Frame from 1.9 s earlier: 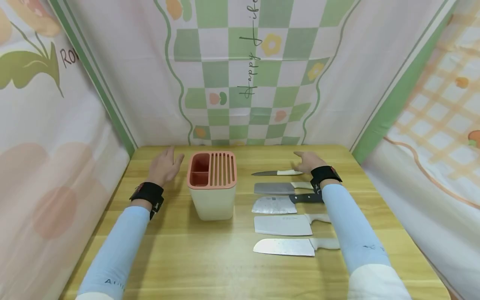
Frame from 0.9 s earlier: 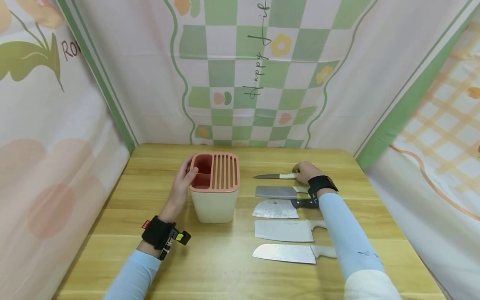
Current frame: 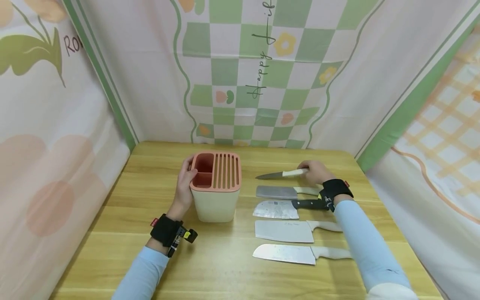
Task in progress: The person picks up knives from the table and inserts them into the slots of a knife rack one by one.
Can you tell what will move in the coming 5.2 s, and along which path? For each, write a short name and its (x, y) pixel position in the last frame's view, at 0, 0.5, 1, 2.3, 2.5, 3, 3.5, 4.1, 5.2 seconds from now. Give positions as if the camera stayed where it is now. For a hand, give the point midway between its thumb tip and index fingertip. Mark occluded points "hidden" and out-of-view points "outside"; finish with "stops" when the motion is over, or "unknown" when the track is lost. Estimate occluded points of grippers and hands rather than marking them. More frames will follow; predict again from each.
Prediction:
small paring knife with cream handle: (284, 174) (286, 168) (287, 158) (250, 145) (243, 152) (234, 152) (223, 156) (219, 158) (218, 154)
right hand: (308, 172) (311, 165) (311, 148) (272, 133) (261, 140) (243, 144) (228, 152) (224, 157) (269, 178)

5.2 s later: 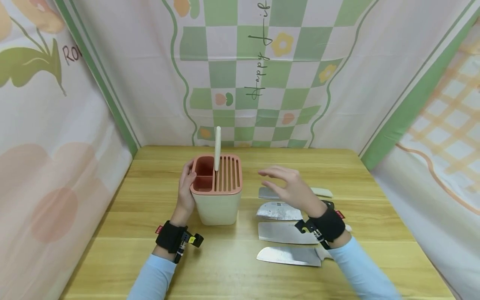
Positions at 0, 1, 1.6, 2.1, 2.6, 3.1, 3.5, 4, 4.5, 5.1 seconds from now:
small cleaver with cream handle: (272, 194) (272, 194) (272, 194) (287, 191) (289, 188) (287, 183) (288, 178) (272, 178) (284, 175) (290, 167)
right hand: (269, 180) (320, 185) (323, 190) (324, 191) (328, 187) (329, 178) (327, 169) (322, 162) (319, 156) (316, 152)

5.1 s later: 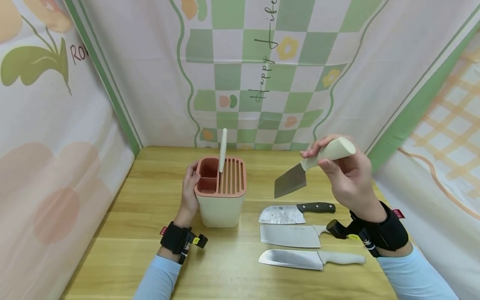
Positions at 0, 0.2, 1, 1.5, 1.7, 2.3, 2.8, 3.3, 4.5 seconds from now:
small cleaver with cream handle: (305, 167) (298, 160) (258, 139) (243, 137) (243, 138) (237, 144) (230, 153) (228, 160) (226, 166)
right hand: (325, 154) (322, 145) (276, 109) (254, 110) (255, 110) (242, 122) (232, 144) (230, 154) (250, 166)

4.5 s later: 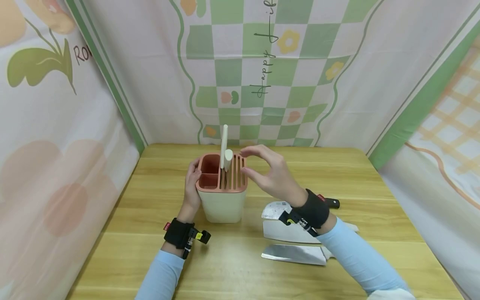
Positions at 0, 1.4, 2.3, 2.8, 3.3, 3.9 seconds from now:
broad knife with black handle: (284, 209) (284, 209) (301, 204) (303, 202) (304, 199) (301, 194)
right hand: (250, 163) (329, 197) (333, 203) (336, 201) (342, 194) (342, 181)

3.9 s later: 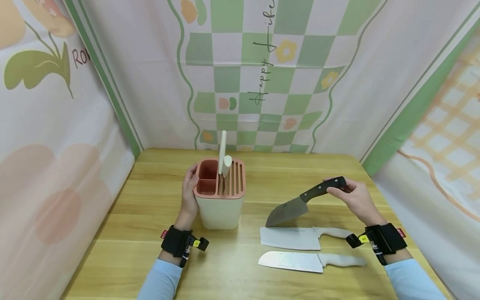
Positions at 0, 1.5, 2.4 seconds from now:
broad knife with black handle: (304, 200) (310, 189) (287, 164)
right hand: (337, 187) (349, 165) (331, 141)

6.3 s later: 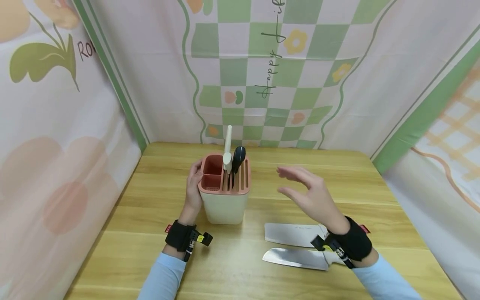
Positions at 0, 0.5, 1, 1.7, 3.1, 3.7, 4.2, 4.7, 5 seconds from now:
large cleaver with white handle: (310, 234) (310, 234) (310, 234) (309, 233) (310, 221) (304, 220) hidden (332, 187) (323, 165)
right hand: (287, 181) (318, 205) (343, 223) (350, 232) (353, 210) (336, 199) (345, 183) (361, 160) (366, 141)

